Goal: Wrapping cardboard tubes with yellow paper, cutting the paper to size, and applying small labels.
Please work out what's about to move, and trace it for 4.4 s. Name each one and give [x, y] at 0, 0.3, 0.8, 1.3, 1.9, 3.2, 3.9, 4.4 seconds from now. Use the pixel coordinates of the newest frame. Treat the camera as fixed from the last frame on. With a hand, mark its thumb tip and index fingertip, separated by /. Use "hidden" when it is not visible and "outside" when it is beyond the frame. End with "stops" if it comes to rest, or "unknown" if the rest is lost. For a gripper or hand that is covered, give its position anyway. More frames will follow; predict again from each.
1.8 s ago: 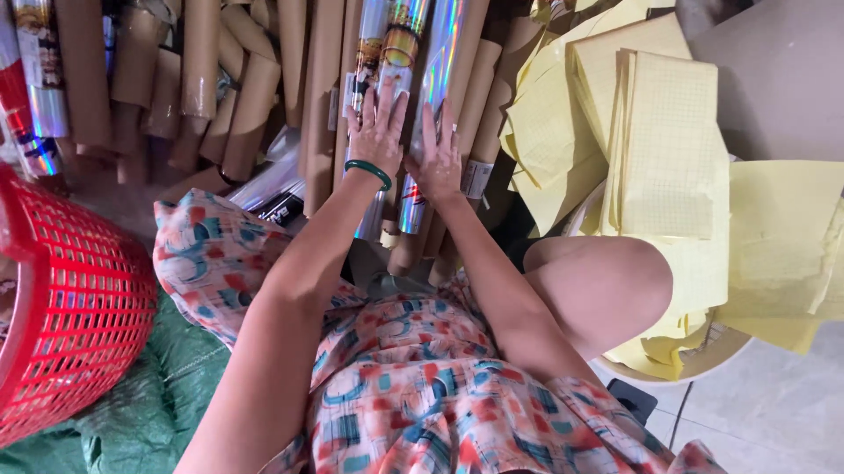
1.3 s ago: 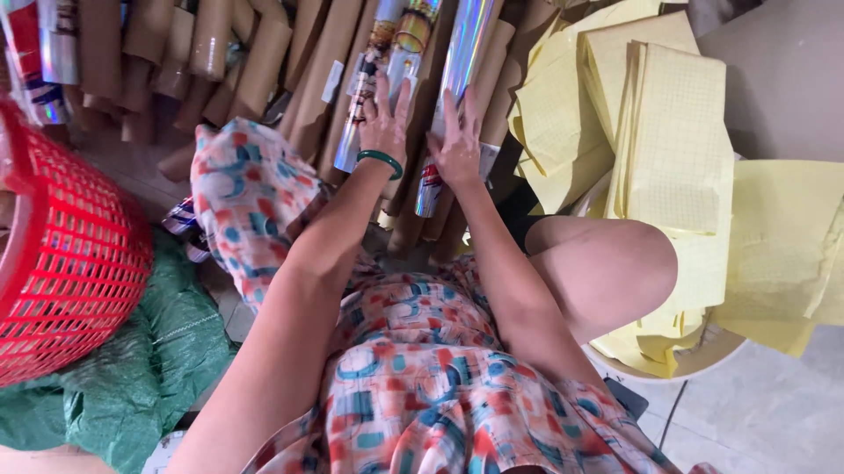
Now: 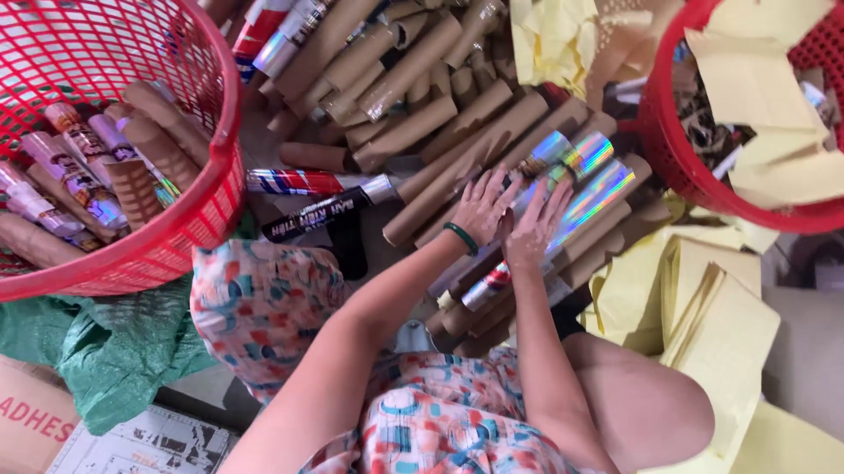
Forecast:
bunch of red-silver foil rolls and tubes: hidden [295, 8] [295, 8] [299, 3] [480, 95] [576, 232] [541, 206] [541, 206]
left hand: [504, 210]/[518, 178] [447, 168]/[436, 124] [302, 37]/outside [317, 1]/outside [506, 95]/[458, 59] [583, 240]/[575, 179] [466, 93]/[434, 44] outside
right hand: [507, 204]/[546, 178] [450, 167]/[485, 134] [314, 67]/[335, 27] [290, 44]/outside [431, 129]/[496, 87] [566, 245]/[619, 232] [451, 110]/[500, 79] outside

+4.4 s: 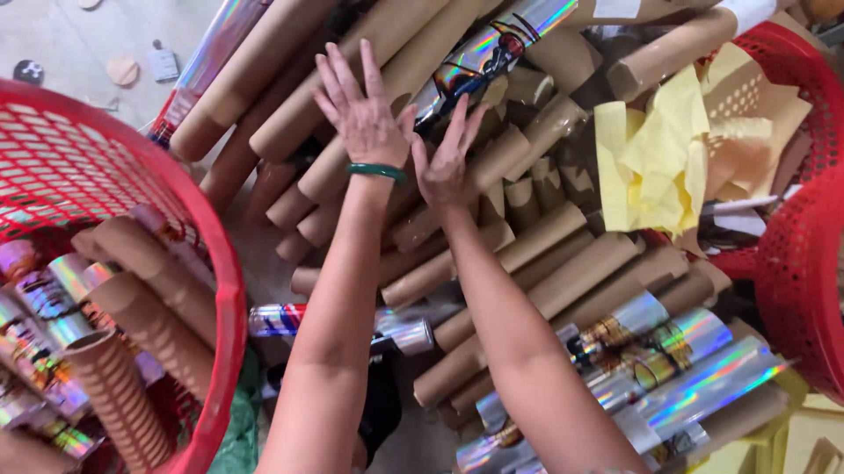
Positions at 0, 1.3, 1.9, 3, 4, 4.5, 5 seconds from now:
bunch of long cardboard tubes and dark foil roll: [402, 72] [621, 141] [782, 405] [671, 385] [634, 361] [622, 346] [618, 335]
left hand: [416, 107]/[361, 41] [604, 247]/[525, 162] outside/[782, 439] outside outside outside/[772, 469] [711, 466]/[762, 455]
right hand: [414, 134]/[469, 96] [609, 246]/[684, 204] outside outside outside [698, 462]/[766, 471] [708, 458]/[774, 465]

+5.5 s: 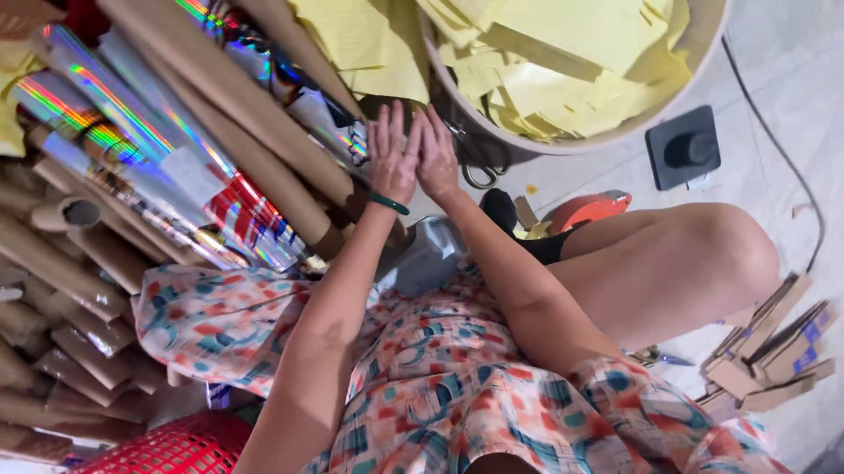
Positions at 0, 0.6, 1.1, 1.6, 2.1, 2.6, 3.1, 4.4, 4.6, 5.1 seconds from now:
folded yellow grid paper: [567, 20] [567, 20] [567, 20] [567, 20] [567, 20] [567, 20] [567, 20] [264, 96] [280, 82] [133, 155]
scissors: [468, 151] [478, 123] [477, 135] [450, 130] [410, 118] [441, 68] [486, 49] [361, 78] [360, 80] [333, 93]
bunch of long cardboard tubes and dark foil roll: [237, 105] [237, 105] [292, 89] [374, 72] [349, 186] stops
left hand: [414, 144]/[419, 113] [465, 147]/[470, 121] [444, 154]/[438, 121] [440, 129]/[426, 121] [385, 154]/[385, 133] [392, 88]/[383, 47] [453, 50]/[474, 8] [178, 134]/[173, 134] [296, 124]/[303, 112] [203, 132]/[208, 135]
right hand: [415, 142]/[420, 110] [485, 145]/[493, 119] [465, 161]/[474, 136] [440, 157]/[448, 135] [399, 129]/[414, 99] [412, 81]/[445, 57] [452, 56]/[484, 50] [354, 102]/[362, 59] [355, 102]/[367, 63] [331, 118]/[340, 76]

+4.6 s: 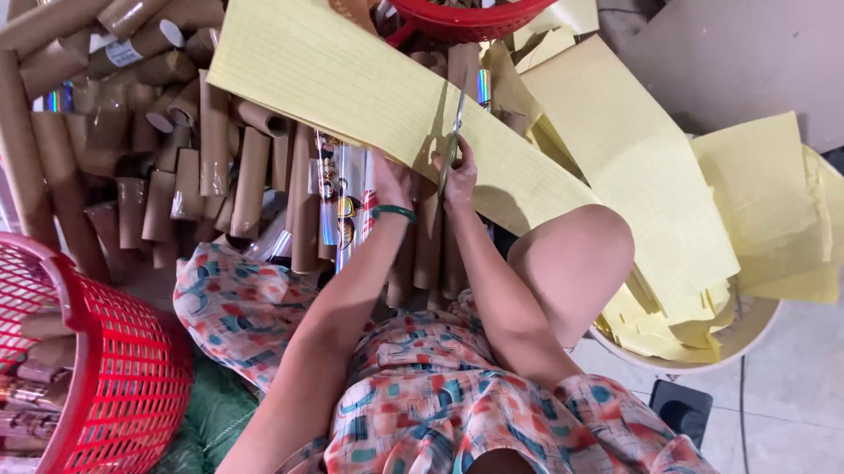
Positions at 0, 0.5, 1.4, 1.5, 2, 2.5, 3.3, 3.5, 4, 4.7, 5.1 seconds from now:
folded yellow grid paper: [396, 105] [254, 89] [352, 115] [347, 113] [355, 127] [356, 133] [370, 138] [366, 140] [342, 145] [339, 95] [381, 94]
scissors: [452, 138] [436, 132] [433, 209] [431, 210] [436, 190] [436, 188] [443, 155] [440, 159] [454, 148] [459, 177] [439, 204]
left hand: [378, 145]/[383, 142] [307, 109]/[304, 115] [382, 133]/[381, 129] [379, 130]/[378, 125] [385, 145]/[380, 140] [405, 152]/[404, 149] [411, 162]/[414, 161] [409, 163]/[412, 160] [421, 166]/[424, 162] [378, 113]/[376, 113] [403, 123]/[396, 125]
right hand: [433, 154]/[457, 133] [414, 153]/[436, 129] [422, 211]/[421, 216] [419, 214]/[419, 217] [421, 194]/[423, 196] [423, 195]/[435, 188] [430, 159]/[436, 171] [424, 160]/[434, 174] [435, 145]/[440, 155] [441, 188]/[455, 174] [427, 203]/[426, 202]

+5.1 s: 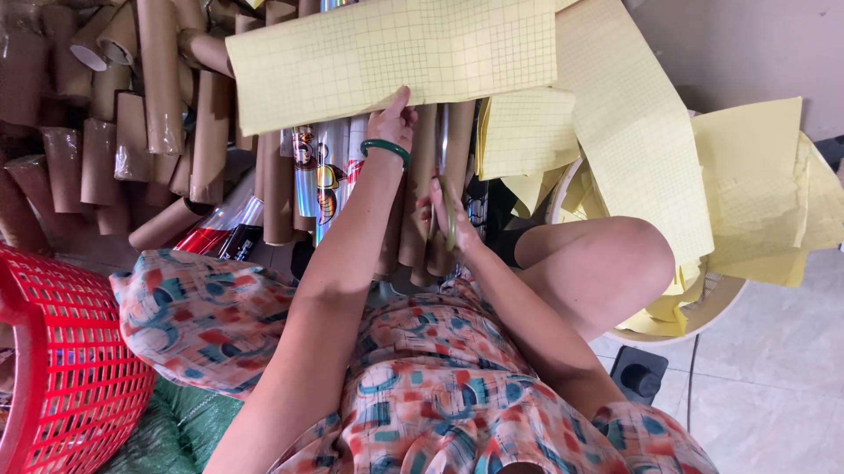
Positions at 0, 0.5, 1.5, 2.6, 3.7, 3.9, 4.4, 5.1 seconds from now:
folded yellow grid paper: [393, 55] [424, 68] [434, 100] [345, 60] [368, 70] [369, 69] [368, 81] [390, 88]
scissors: [444, 182] [443, 159] [467, 122] [461, 137] [438, 153] [438, 153] [440, 146] [467, 126]
left hand: [406, 88]/[397, 91] [433, 110]/[425, 113] [439, 139]/[436, 139] [395, 79]/[398, 80] [412, 97]/[412, 110] [412, 97]/[415, 118] [419, 112]/[417, 127] [437, 129]/[438, 127]
right hand: [433, 181]/[429, 178] [433, 161]/[430, 171] [462, 121]/[443, 143] [445, 143]/[441, 141] [421, 166]/[437, 155] [421, 161]/[437, 152] [428, 151]/[427, 165] [448, 130]/[442, 137]

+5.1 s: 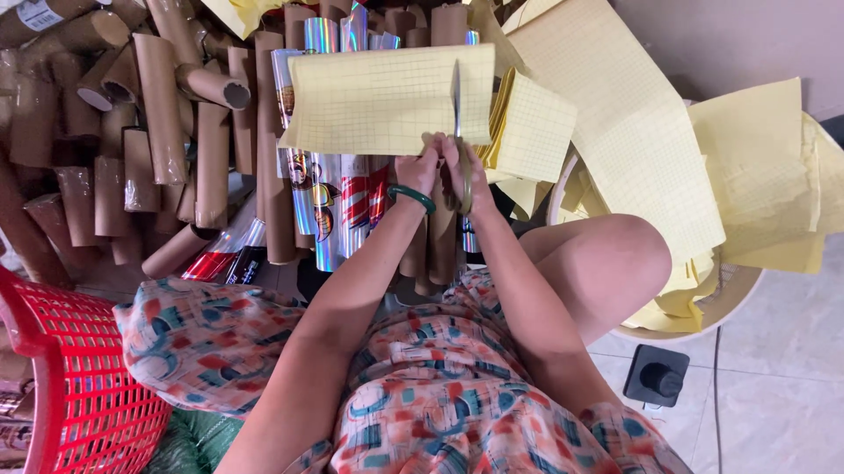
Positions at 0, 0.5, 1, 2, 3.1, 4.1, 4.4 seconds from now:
folded yellow grid paper: [388, 100] [385, 107] [380, 53] [487, 44] [550, 30] [470, 40] [494, 39]
scissors: [459, 140] [474, 134] [516, 109] [518, 169] stops
bunch of red-silver foil rolls and tubes: [359, 166] [359, 166] [359, 166] [359, 166] [359, 166] [356, 140] [352, 144]
narrow yellow paper offcut: hidden [494, 102] [526, 99] [518, 129] [518, 129] hidden hidden
left hand: [437, 138]/[438, 135] [443, 146]/[440, 143] [391, 130]/[371, 121] [439, 128]/[452, 95] [422, 110]/[417, 88] [373, 121]/[340, 88] [466, 88]/[428, 53]
right hand: [447, 139]/[442, 145] [455, 127]/[455, 131] [483, 106]/[511, 88] [454, 112]/[473, 85] [578, 70]/[562, 76] [600, 85]/[587, 60] [579, 102]/[590, 61]

